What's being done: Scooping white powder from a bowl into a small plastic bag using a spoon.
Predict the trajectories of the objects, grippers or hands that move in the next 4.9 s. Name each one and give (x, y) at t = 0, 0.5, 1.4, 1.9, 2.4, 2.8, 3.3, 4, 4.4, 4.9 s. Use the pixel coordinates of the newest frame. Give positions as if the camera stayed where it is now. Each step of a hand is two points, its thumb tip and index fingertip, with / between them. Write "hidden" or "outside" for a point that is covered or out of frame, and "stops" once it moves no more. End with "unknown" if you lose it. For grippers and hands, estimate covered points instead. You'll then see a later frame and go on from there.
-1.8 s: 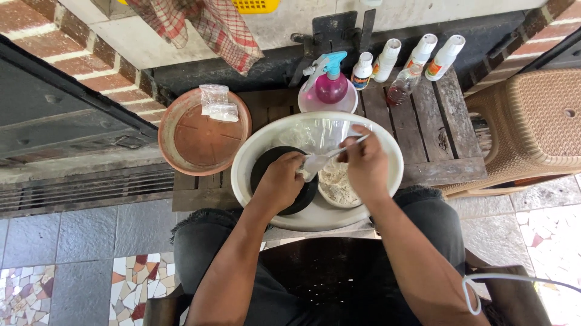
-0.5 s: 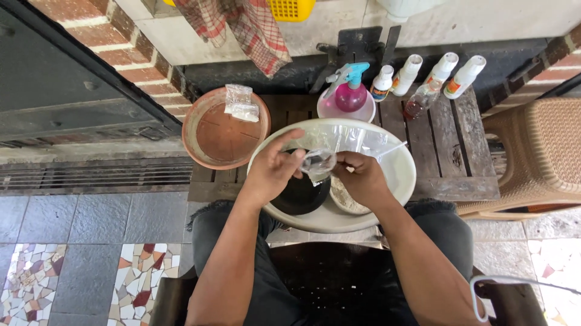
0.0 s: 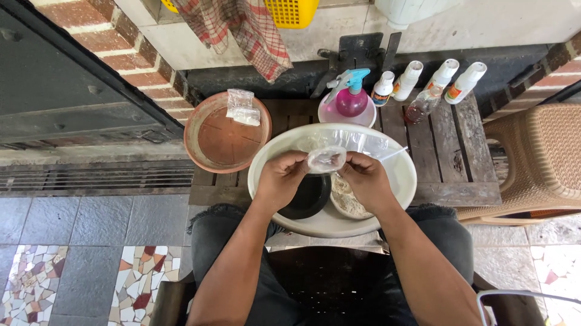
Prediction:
small clear plastic bag with powder: (326, 162) (329, 161) (327, 158) (324, 165) (326, 163) (327, 166) (322, 159) (320, 165) (262, 127) (248, 123)
left hand: (310, 158)/(317, 156) (308, 156)/(312, 158) (308, 158)/(310, 157) (315, 160)/(319, 160) (309, 159)/(306, 158) (309, 159)/(302, 156) (310, 164)/(312, 151) (313, 161)/(312, 158) (249, 129)/(251, 125) (237, 126)/(242, 121)
right hand: (336, 161)/(334, 164) (342, 168)/(336, 169) (334, 159)/(331, 166) (334, 164)/(338, 154) (337, 160)/(342, 161) (340, 164)/(352, 163) (334, 166)/(335, 150) (336, 163)/(337, 156) (338, 162)/(347, 138) (335, 162)/(335, 151)

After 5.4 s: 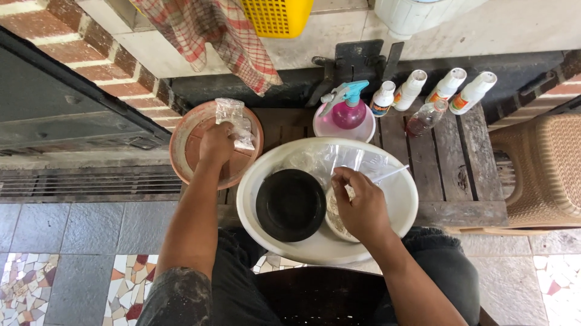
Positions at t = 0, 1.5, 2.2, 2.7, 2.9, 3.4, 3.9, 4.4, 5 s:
small empty clear plastic bag: hidden (311, 160) (301, 179) (304, 187) (305, 189) (324, 189) (323, 182) (317, 188) (318, 189)
left hand: (233, 138)/(232, 130) (309, 156)/(307, 150) (293, 162)/(291, 166) (286, 185)/(286, 187) (286, 178)/(286, 176) (321, 192)/(321, 183) (311, 189)/(317, 190) (308, 192)/(305, 194) (305, 202)/(303, 211)
right hand: (334, 183)/(335, 172) (347, 176)/(345, 170) (336, 179)/(339, 167) (314, 201)/(317, 182) (315, 199)/(316, 182) (335, 176)/(334, 177) (329, 187)/(334, 170) (326, 192)/(322, 182) (340, 189)/(343, 176)

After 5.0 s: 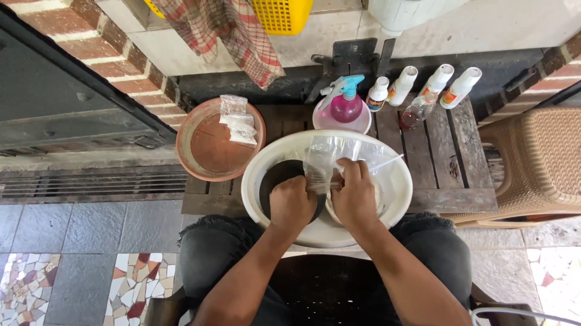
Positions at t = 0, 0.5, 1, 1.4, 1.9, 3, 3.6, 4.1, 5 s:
small empty clear plastic bag: (317, 176) (318, 176) (319, 176) (322, 179) (328, 173) (328, 167) (315, 167) (316, 177) (317, 176)
left hand: (304, 189)/(303, 197) (303, 189)/(304, 191) (308, 185)/(307, 187) (316, 192)/(309, 189) (323, 187)/(322, 185) (323, 188)/(325, 187) (298, 174)/(298, 175) (301, 174)/(302, 176) (318, 185)/(305, 183)
right hand: (338, 175)/(340, 163) (335, 181)/(334, 163) (328, 174)/(336, 160) (336, 171)/(341, 166) (340, 168)/(349, 161) (321, 183)/(310, 157) (317, 197)/(312, 187) (327, 179)/(326, 169) (331, 183)/(327, 174)

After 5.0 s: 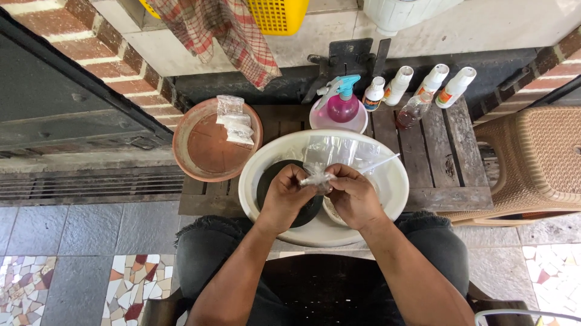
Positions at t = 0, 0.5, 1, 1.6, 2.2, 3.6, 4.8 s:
left hand: (317, 185)/(304, 183) (296, 185)/(293, 200) (310, 186)/(302, 186) (291, 184)/(284, 195) (297, 184)/(295, 208) (293, 179)/(290, 193) (299, 180)/(296, 197)
right hand: (330, 183)/(325, 175) (326, 186)/(328, 186) (328, 177)/(330, 170) (313, 183)/(313, 187) (333, 182)/(338, 175) (325, 187)/(332, 179) (322, 186)/(329, 178)

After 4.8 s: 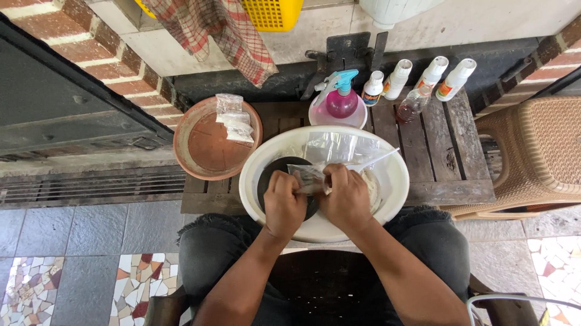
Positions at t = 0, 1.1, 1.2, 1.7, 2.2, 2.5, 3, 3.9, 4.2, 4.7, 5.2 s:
small empty clear plastic bag: (308, 177) (310, 173) (308, 175) (310, 175) (320, 185) (323, 184) (327, 185) (327, 184) (311, 169) (308, 173) (306, 172)
left hand: (296, 177)/(293, 193) (311, 182)/(303, 171) (308, 180)/(301, 165) (301, 183)/(299, 180) (308, 185)/(307, 182) (310, 186)/(308, 186) (317, 187)/(315, 185) (318, 189)/(320, 183) (298, 174)/(298, 171) (305, 179)/(307, 171) (303, 182)/(304, 178)
right hand: (320, 181)/(326, 174) (321, 175)/(320, 169) (320, 175)/(318, 170) (317, 177)/(316, 167) (317, 167)/(318, 168) (321, 164)/(322, 168) (327, 162)/(326, 163) (328, 162)/(328, 162) (326, 164)/(336, 148) (318, 175)/(316, 170) (316, 178)/(313, 173)

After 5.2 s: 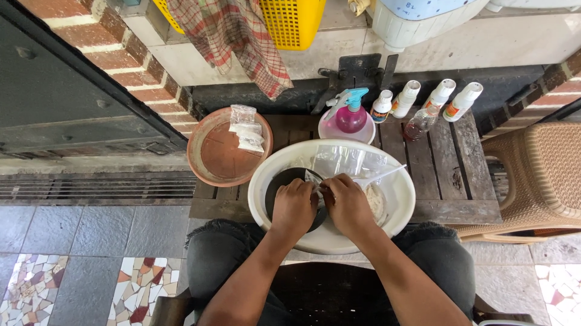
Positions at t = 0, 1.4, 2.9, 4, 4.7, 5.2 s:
white plastic spoon: (379, 177) (379, 177) (373, 182) (369, 182) (368, 182) (374, 182)
small empty clear plastic bag: (315, 183) (316, 178) (304, 178) (311, 182) (313, 184) (318, 187)
left hand: (312, 193)/(313, 189) (310, 186)/(307, 184) (290, 178)/(291, 175) (300, 181)/(300, 180) (302, 183)/(303, 181) (309, 184)/(310, 184)
right hand: (325, 190)/(322, 185) (320, 209)/(313, 197) (384, 184)/(380, 183) (376, 181)/(376, 185) (376, 181)/(376, 188) (384, 177)/(384, 192)

